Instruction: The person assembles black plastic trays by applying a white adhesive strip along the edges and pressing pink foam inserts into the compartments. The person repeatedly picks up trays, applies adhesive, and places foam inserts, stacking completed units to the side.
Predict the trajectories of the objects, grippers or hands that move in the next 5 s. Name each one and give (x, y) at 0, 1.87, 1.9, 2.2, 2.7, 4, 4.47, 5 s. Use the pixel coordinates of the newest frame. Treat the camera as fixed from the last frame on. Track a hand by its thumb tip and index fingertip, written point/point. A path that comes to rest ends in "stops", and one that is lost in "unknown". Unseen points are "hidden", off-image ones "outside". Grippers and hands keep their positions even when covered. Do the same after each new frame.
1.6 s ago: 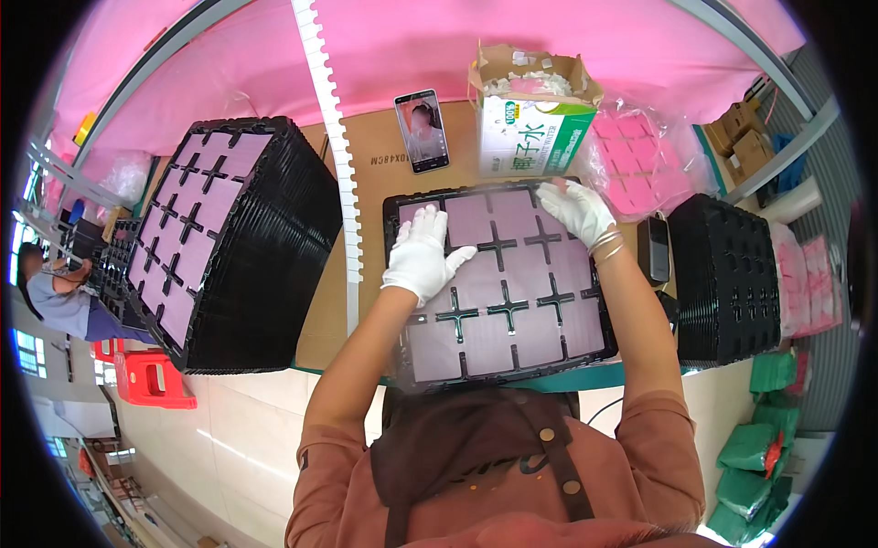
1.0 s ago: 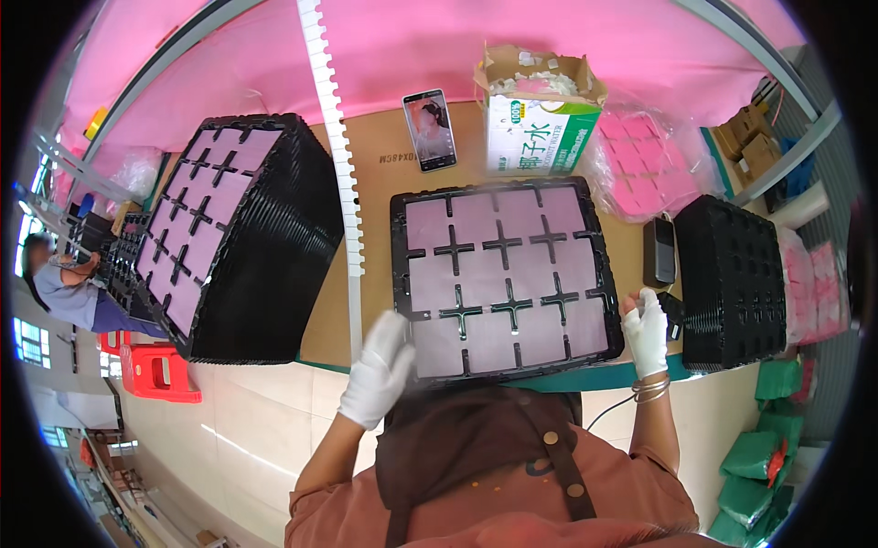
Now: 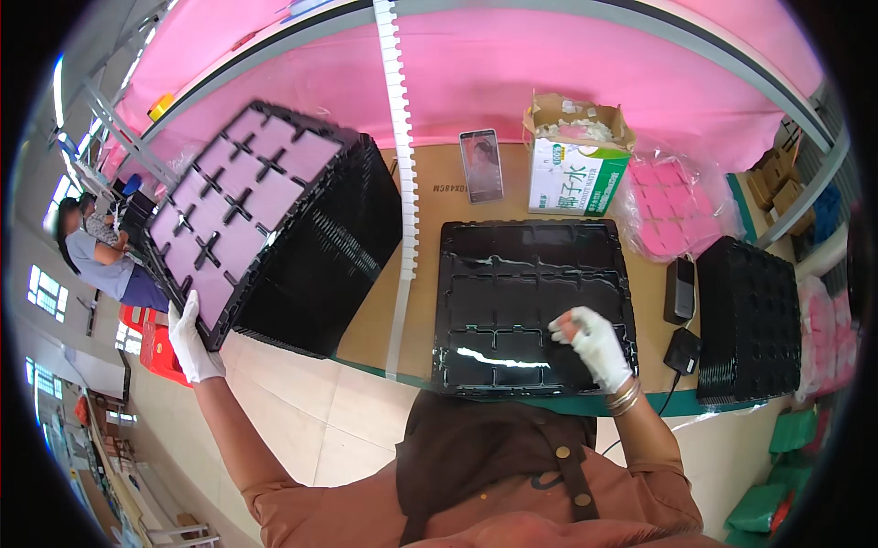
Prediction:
black plastic tray with pink foam: (236, 205) (267, 211) stops
white adhesive tab strip: (406, 164) (412, 178) (407, 180) (396, 169) (379, 170) (372, 180) (390, 194) (401, 171)
left hand: (193, 294)/(187, 283) (295, 303)/(281, 290) (320, 306)/(306, 291) (462, 280)/(466, 276) (416, 284)/(421, 290) (434, 259)/(445, 267) (423, 270)/(433, 279) (449, 278)/(456, 284)
right hand: (563, 323)/(560, 324) (478, 306)/(477, 302) (477, 306)/(476, 304) (475, 316)/(480, 311) (479, 254)/(481, 248) (461, 307)/(467, 298) (477, 364)/(482, 353) (483, 288)/(486, 263)

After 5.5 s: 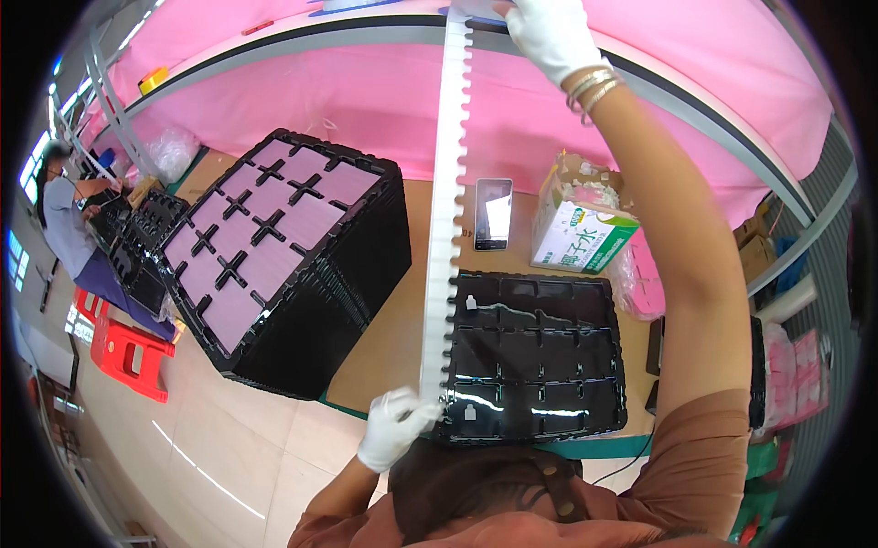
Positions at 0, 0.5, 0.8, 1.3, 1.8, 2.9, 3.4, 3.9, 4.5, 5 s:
white adhesive tab strip: (444, 205) (429, 238) (431, 220) (450, 226) (437, 221) (449, 235) (432, 244) stops
left hand: (436, 410)/(432, 413) (364, 436)/(366, 438) (439, 358)/(450, 358) (478, 349)/(482, 353) (465, 360)/(467, 366) (483, 360)/(482, 357) (460, 366)/(460, 366) stops
right hand: (511, 0)/outside (631, 61)/(618, 29) (473, 370)/(474, 362) (493, 383)/(501, 381) (598, 305)/(600, 302) (490, 376)/(493, 371) (617, 399)/(615, 393) (604, 403)/(614, 392) stops

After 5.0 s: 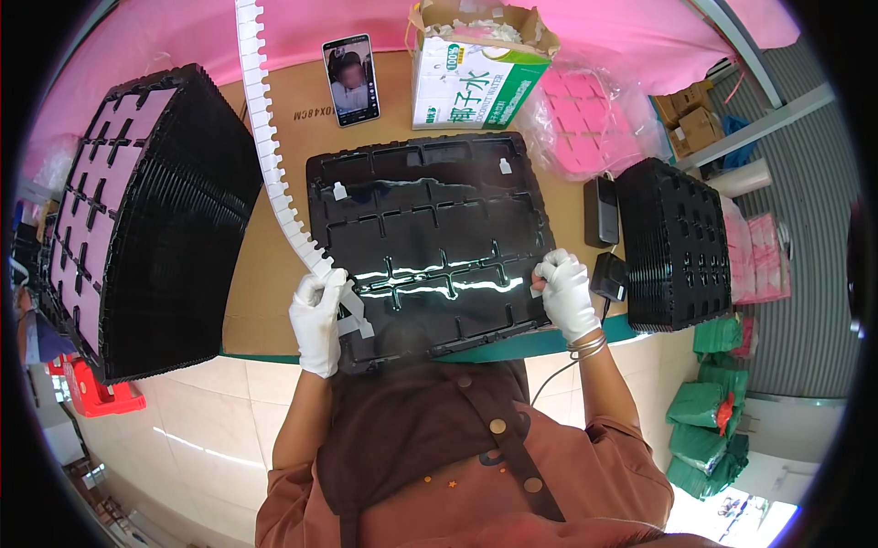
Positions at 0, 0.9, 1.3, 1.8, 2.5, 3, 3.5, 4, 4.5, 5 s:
white adhesive tab strip: (266, 144) (260, 119) (261, 113) (260, 115) (258, 116) (263, 115) (259, 121) (262, 121) (257, 137) (261, 149)
small white adhesive tab: (505, 167) (505, 167) (505, 167) (504, 167) (514, 6) hidden hidden hidden hidden hidden
left hand: (340, 276)/(340, 277) (343, 274)/(344, 282) (349, 280)/(350, 287) (347, 280)/(347, 285) (348, 279)/(347, 281) (360, 277)/(362, 282) (357, 276)/(358, 280) (353, 273)/(357, 275) (347, 268)/(358, 264) (343, 263)/(357, 264)
right hand: (543, 282)/(540, 276) (562, 56)/(559, 52) (522, 156)/(511, 153) (513, 167)/(511, 162) (545, 24)/(535, 18) (375, 186)/(362, 188) (368, 182)/(358, 182) (511, 24)/(503, 7) (358, 272)/(361, 270) (373, 286)/(378, 280)

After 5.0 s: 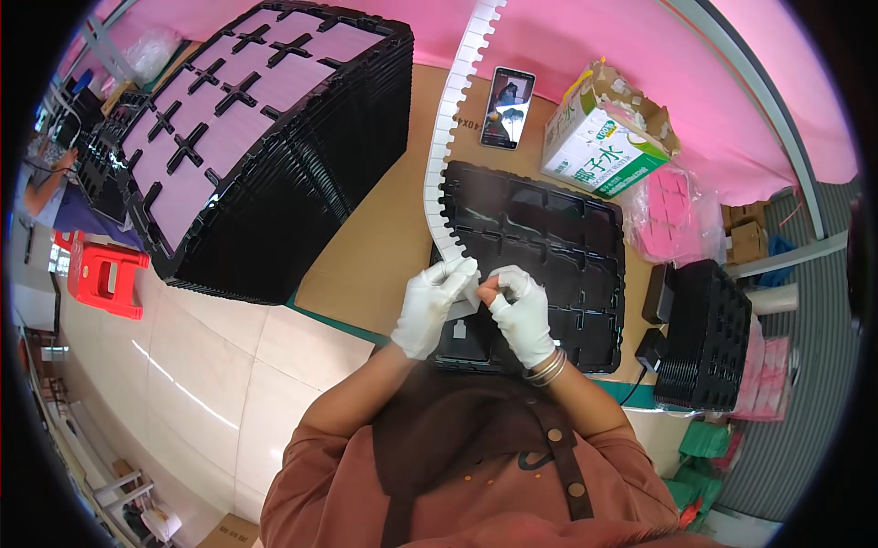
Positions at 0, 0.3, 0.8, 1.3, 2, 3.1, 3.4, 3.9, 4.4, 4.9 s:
white adhesive tab strip: (444, 134) (445, 143) (430, 147) (427, 152) (494, 67) (469, 61) (599, 116) stops
pink foam sheet: hidden hidden hidden hidden (666, 213) (658, 208) (676, 210) (589, 269) (550, 269) (547, 268)
left hand: (469, 264)/(475, 269) (471, 278)/(470, 275) (462, 272)/(461, 271) (462, 269)/(464, 269) (455, 269)/(457, 270) (328, 260)/(298, 246) (495, 301)/(497, 295) (527, 285)/(525, 279) (507, 280)/(481, 233) (488, 285)/(470, 239)
right hand: (480, 294)/(486, 290) (487, 283)/(492, 278) (469, 328)/(470, 323) (476, 335)/(475, 337) (673, 205)/(673, 209) (650, 225)/(648, 224) (690, 230)/(690, 231) (572, 337)/(567, 330) (587, 253)/(601, 252) (607, 283)/(608, 286)

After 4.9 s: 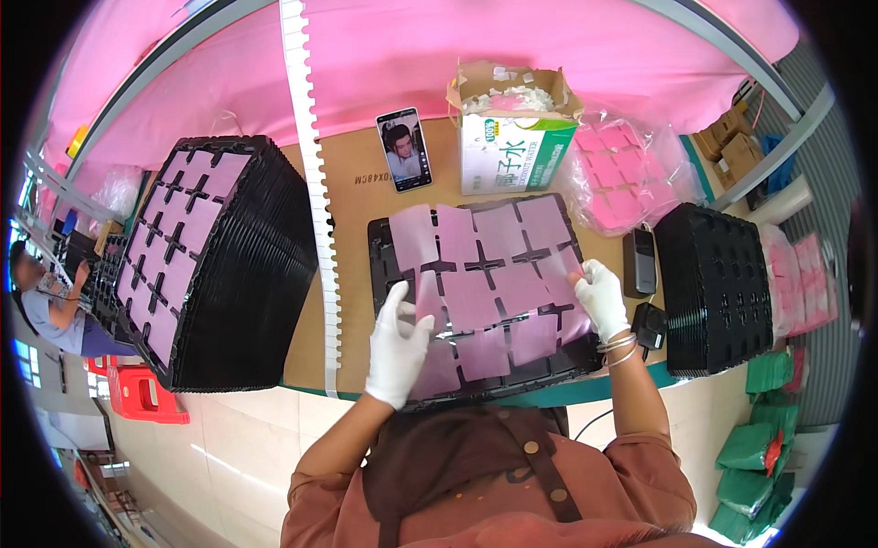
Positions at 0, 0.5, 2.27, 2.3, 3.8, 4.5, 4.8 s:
black plastic tray: (486, 296) (486, 296) (486, 296) (486, 296) (171, 248) stops
pink foam sheet: (491, 288) (485, 296) (487, 298) (487, 298) (168, 243) stops
left hand: (431, 325)/(403, 288) (419, 321)/(385, 298) (400, 381)/(390, 355) (390, 370)/(380, 349) (144, 333)/(143, 331) (161, 363)/(141, 347) (315, 327)/(294, 308)
right hand: (569, 275)/(574, 277) (562, 267)/(571, 257) (597, 311)/(604, 307) (604, 304)/(613, 299) (548, 318)/(549, 314) (509, 324)/(509, 317) (484, 331)/(485, 327)

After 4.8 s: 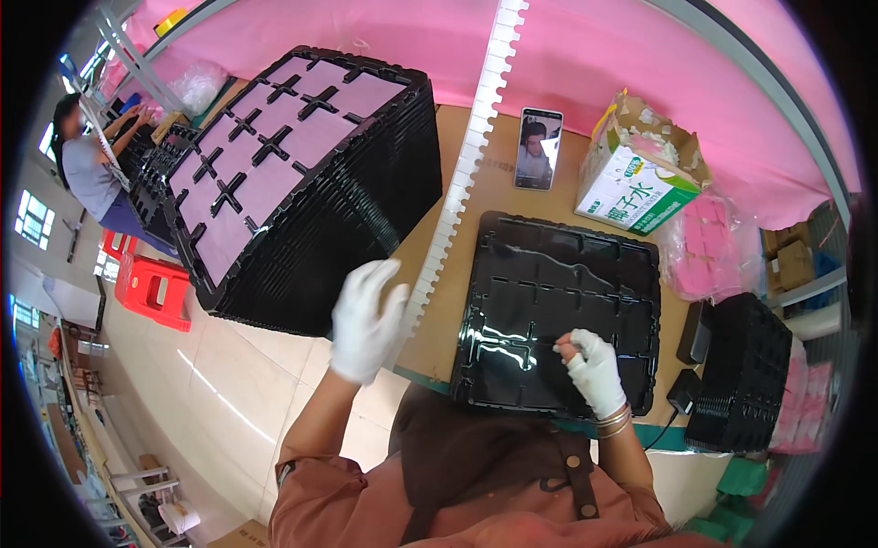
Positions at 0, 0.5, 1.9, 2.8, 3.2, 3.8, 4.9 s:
white adhesive tab strip: (461, 178) (461, 175) (473, 168) (469, 198) (467, 205) (475, 188) (496, 172)
small white adhesive tab: hidden (487, 321) (508, 250) stops
left hand: (406, 293)/(387, 265) (473, 280)/(476, 285) (476, 296)/(479, 305) (481, 304)/(483, 312) (485, 310)/(485, 316) (492, 312)/(498, 315) (482, 310)/(482, 315)
right hand: (560, 348)/(561, 345) (496, 323)/(491, 319) (516, 258)/(528, 243) (512, 370)/(515, 368) (499, 373)/(507, 361) (502, 334)/(507, 333) (643, 273)/(653, 262)

